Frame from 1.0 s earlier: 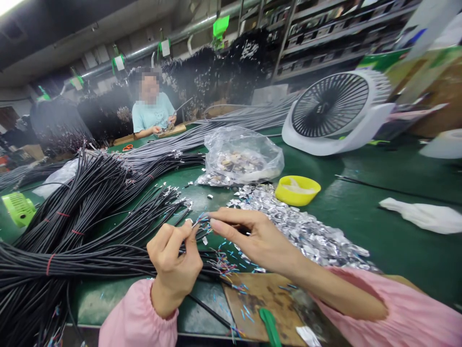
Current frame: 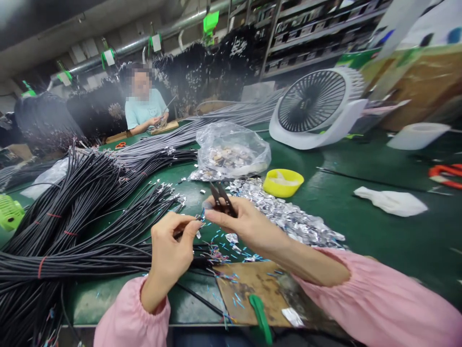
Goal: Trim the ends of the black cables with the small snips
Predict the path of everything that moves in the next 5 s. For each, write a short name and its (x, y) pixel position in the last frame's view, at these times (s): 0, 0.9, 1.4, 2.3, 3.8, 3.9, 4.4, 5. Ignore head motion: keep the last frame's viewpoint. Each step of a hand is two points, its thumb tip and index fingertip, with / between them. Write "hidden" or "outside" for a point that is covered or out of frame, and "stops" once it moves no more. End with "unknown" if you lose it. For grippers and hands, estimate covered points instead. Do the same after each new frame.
small black snips: (224, 202) (245, 187) (233, 196) (226, 206) (224, 209) (224, 208) (220, 211) (224, 213)
left hand: (195, 221)/(199, 227) (193, 213)/(195, 237) (196, 214)/(201, 230) (199, 220)/(197, 228) stops
right hand: (198, 213)/(204, 212) (214, 183)/(215, 196) (209, 191)/(212, 197) (204, 209)/(202, 217) (204, 213)/(206, 226) (204, 213)/(207, 227) (204, 217)/(202, 226) (205, 219)/(204, 228)

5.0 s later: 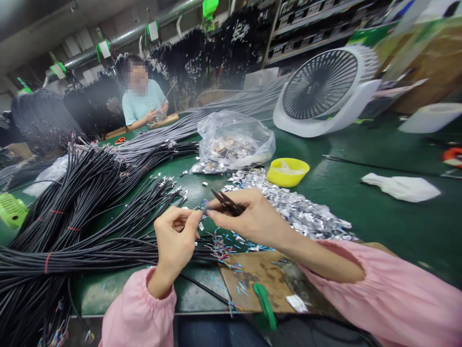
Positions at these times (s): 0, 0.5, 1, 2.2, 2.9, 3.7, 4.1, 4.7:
small black snips: (228, 204) (229, 203) (228, 193) (236, 215) (234, 215) (235, 214) (237, 199) (229, 195)
left hand: (201, 211)/(201, 220) (200, 213)/(200, 219) (198, 217)/(198, 225) (178, 213)/(189, 219) (181, 219)/(191, 221) (183, 211)/(195, 227) (200, 218)/(202, 225) (201, 214)/(205, 223)
right hand: (209, 211)/(208, 220) (210, 205)/(211, 216) (201, 210)/(214, 221) (206, 209)/(192, 216) (204, 210)/(191, 216) (205, 206)/(194, 214) (208, 207)/(208, 214) (202, 210)/(211, 210)

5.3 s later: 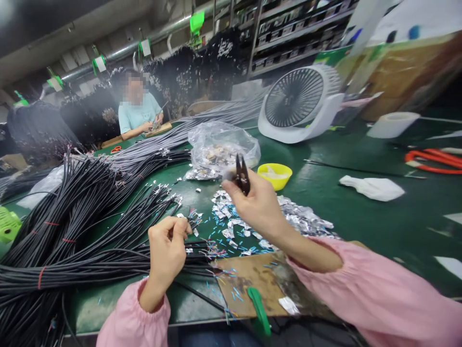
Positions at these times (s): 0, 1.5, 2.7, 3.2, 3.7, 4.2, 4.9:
small black snips: (242, 176) (220, 212) (219, 211) (232, 181) (218, 197) (220, 209) (219, 203)
black cable: hidden hidden hidden (167, 214) (181, 216) (182, 227) (171, 223)
left hand: (184, 218)/(192, 237) (187, 217)/(194, 236) (192, 216)/(194, 238) (169, 219)/(170, 215) (189, 211)/(188, 197) (191, 220)/(197, 224) (184, 218)/(184, 219)
right hand: (213, 189)/(215, 192) (200, 211)/(201, 220) (194, 219)/(187, 206) (211, 181)/(206, 198) (202, 194)/(198, 199) (196, 211)/(201, 221) (200, 202)/(194, 193)

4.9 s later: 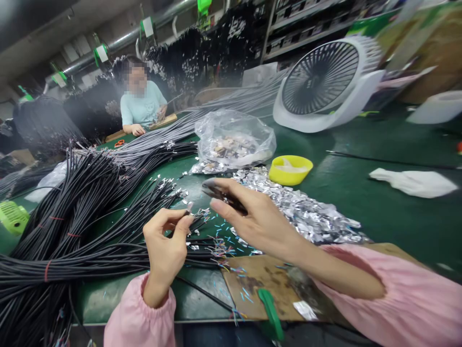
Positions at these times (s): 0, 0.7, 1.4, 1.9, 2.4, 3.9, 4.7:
small black snips: (230, 200) (233, 220) (227, 206) (226, 208) (215, 247) (232, 213) (234, 206)
black cable: (177, 221) (181, 228) (188, 229) (190, 226) (188, 220) (187, 227) (188, 226)
left hand: (191, 216)/(191, 216) (187, 217)/(188, 221) (196, 220)/(199, 227) (201, 221)/(205, 226) (203, 215)/(197, 235) (196, 221)/(197, 225) (200, 222)/(205, 229)
right hand: (209, 199)/(202, 188) (203, 211)/(197, 219) (209, 216)/(214, 228) (213, 216)/(227, 231) (218, 221)/(208, 228) (210, 211)/(209, 221) (204, 216)/(212, 222)

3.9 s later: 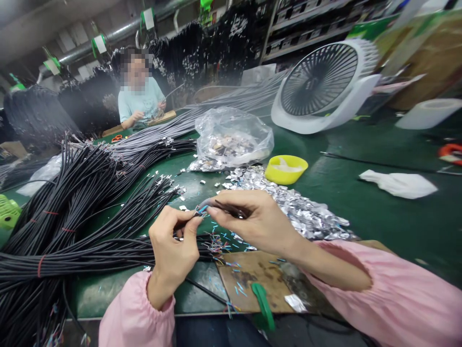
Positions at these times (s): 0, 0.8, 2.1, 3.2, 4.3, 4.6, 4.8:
small black snips: (231, 209) (233, 202) (234, 216) (234, 216) (227, 202) (225, 195) (223, 196)
left hand: (194, 217)/(195, 221) (198, 218)/(203, 225) (185, 218)/(192, 214) (185, 215)/(190, 213) (199, 218)/(204, 227) (198, 218)/(197, 217) (198, 216)/(202, 221)
right hand: (209, 207)/(207, 217) (203, 211)/(211, 218) (200, 210)/(190, 220) (203, 209)/(190, 217) (196, 212)/(210, 217) (198, 210)/(209, 209) (203, 211)/(207, 211)

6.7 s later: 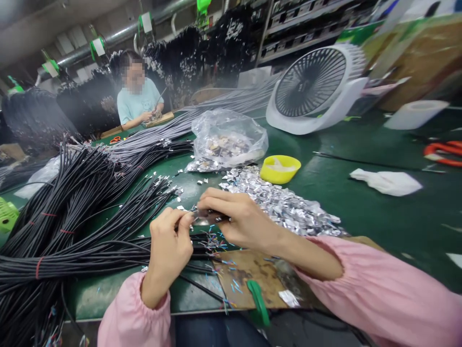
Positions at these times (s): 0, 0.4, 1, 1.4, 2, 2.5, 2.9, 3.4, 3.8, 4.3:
small black snips: (213, 217) (218, 199) (211, 204) (216, 199) (216, 197) (223, 208) stops
black cable: hidden hidden hidden hidden (172, 215) (176, 218) (176, 221) stops
left hand: (187, 214)/(193, 224) (187, 214)/(190, 220) (188, 210)/(195, 227) (183, 210)/(190, 229) (180, 212)/(182, 204) (182, 213)/(185, 209) (184, 213)/(187, 209) (188, 213)/(187, 208) (188, 213)/(185, 217) (188, 214)/(185, 216)
right hand: (217, 209)/(201, 217) (191, 201)/(203, 207) (207, 202)/(206, 206) (199, 197)/(202, 206) (195, 196)/(189, 196) (198, 203)/(185, 209) (197, 203)/(186, 213) (199, 202)/(188, 211) stops

